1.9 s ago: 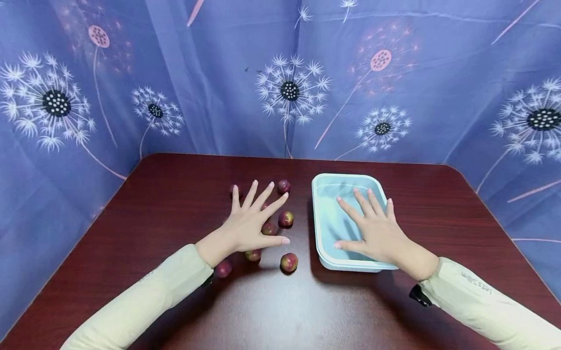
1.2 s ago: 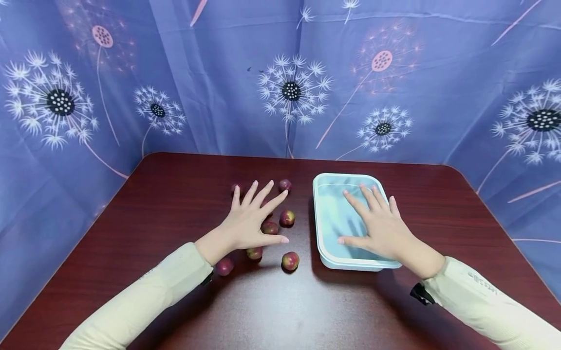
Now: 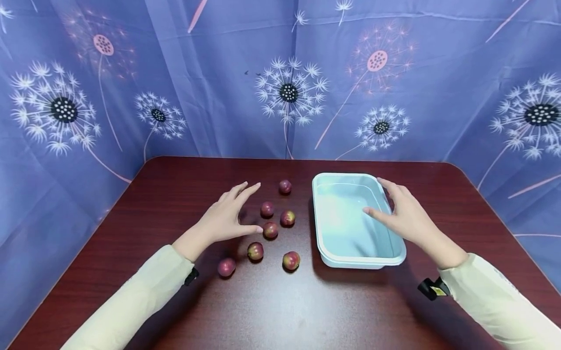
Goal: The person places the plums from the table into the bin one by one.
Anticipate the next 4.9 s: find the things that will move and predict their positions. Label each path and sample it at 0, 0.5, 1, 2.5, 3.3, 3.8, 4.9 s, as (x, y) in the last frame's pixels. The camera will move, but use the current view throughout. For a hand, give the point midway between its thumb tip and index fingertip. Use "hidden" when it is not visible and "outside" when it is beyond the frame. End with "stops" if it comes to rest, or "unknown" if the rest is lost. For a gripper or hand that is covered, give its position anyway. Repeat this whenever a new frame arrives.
red-yellow plum: hidden (234, 222) (234, 222) (235, 222) (236, 220) (239, 216) (265, 200)
left hand: (264, 206) (249, 209) (243, 210) (239, 218) (239, 217) (242, 212) (269, 197)
right hand: (375, 194) (382, 190) (389, 189) (393, 208) stops

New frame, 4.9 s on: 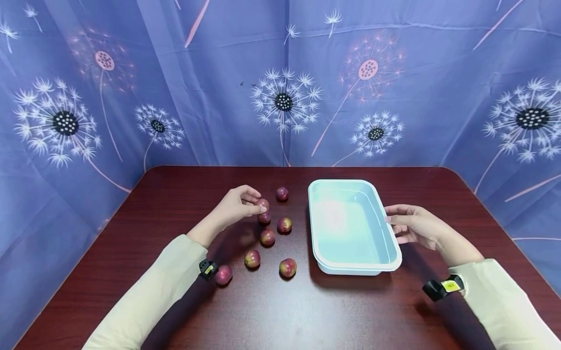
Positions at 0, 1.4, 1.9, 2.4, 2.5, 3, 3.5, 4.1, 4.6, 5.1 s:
red-yellow plum: (261, 206) (314, 198) (333, 212) (345, 223) (346, 224) (356, 232) (357, 244) (356, 252) stops
left hand: (265, 203) (317, 194) (338, 208) (350, 220) (351, 221) (363, 230) (365, 244) (364, 252) (366, 247) (365, 237)

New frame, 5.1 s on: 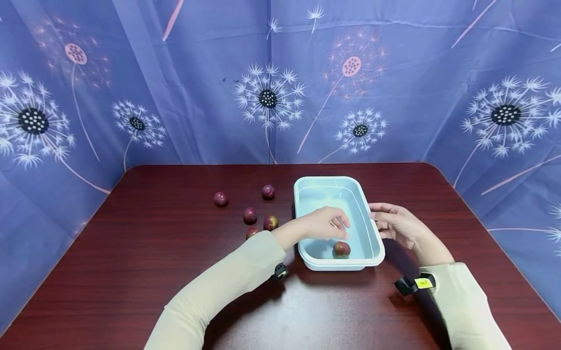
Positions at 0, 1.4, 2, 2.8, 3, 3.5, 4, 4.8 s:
left hand: (350, 233) (336, 221) (318, 220) (286, 213) (278, 209) (262, 202) (250, 200) (232, 192)

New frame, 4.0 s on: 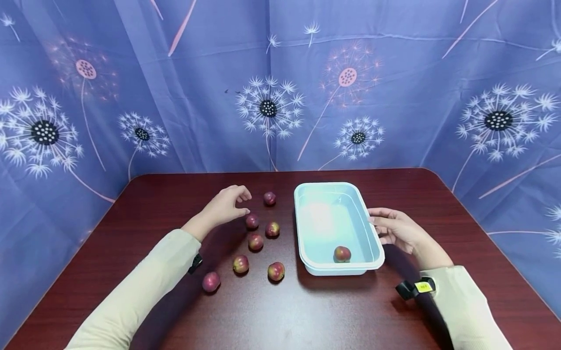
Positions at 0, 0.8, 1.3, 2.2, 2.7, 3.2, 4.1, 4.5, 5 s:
dark purple plum: (223, 204) (223, 204) (223, 204) (223, 203) (222, 203) (224, 204) (230, 209) (234, 211) (240, 211)
left hand: (252, 205) (234, 198) (230, 199) (229, 205) (229, 205) (230, 206) (237, 207) (237, 206) (245, 206)

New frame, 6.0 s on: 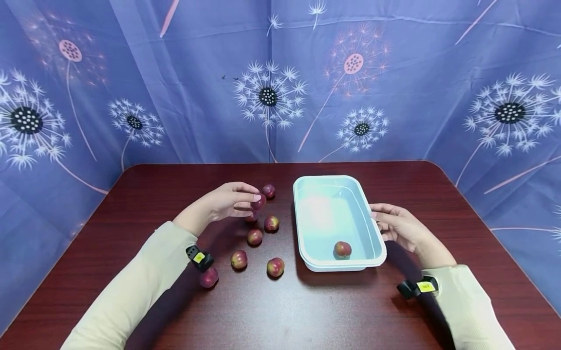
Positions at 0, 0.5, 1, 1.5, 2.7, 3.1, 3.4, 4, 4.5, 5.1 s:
dark purple plum: (258, 200) (273, 197) (290, 194) (312, 197) (345, 216) (345, 223) (344, 226) (340, 233) (353, 240) (353, 240)
left hand: (262, 196) (276, 192) (294, 188) (318, 192) (353, 213) (352, 219) (352, 223) (348, 230) (348, 227) (348, 219)

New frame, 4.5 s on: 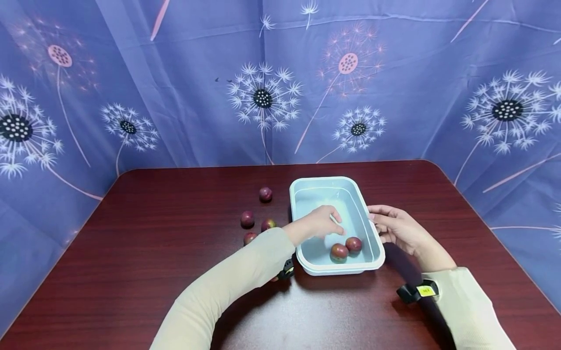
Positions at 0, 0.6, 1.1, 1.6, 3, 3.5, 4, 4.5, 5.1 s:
left hand: (345, 229) (346, 221) (336, 206) (301, 190) (270, 179) (269, 187) (272, 192) stops

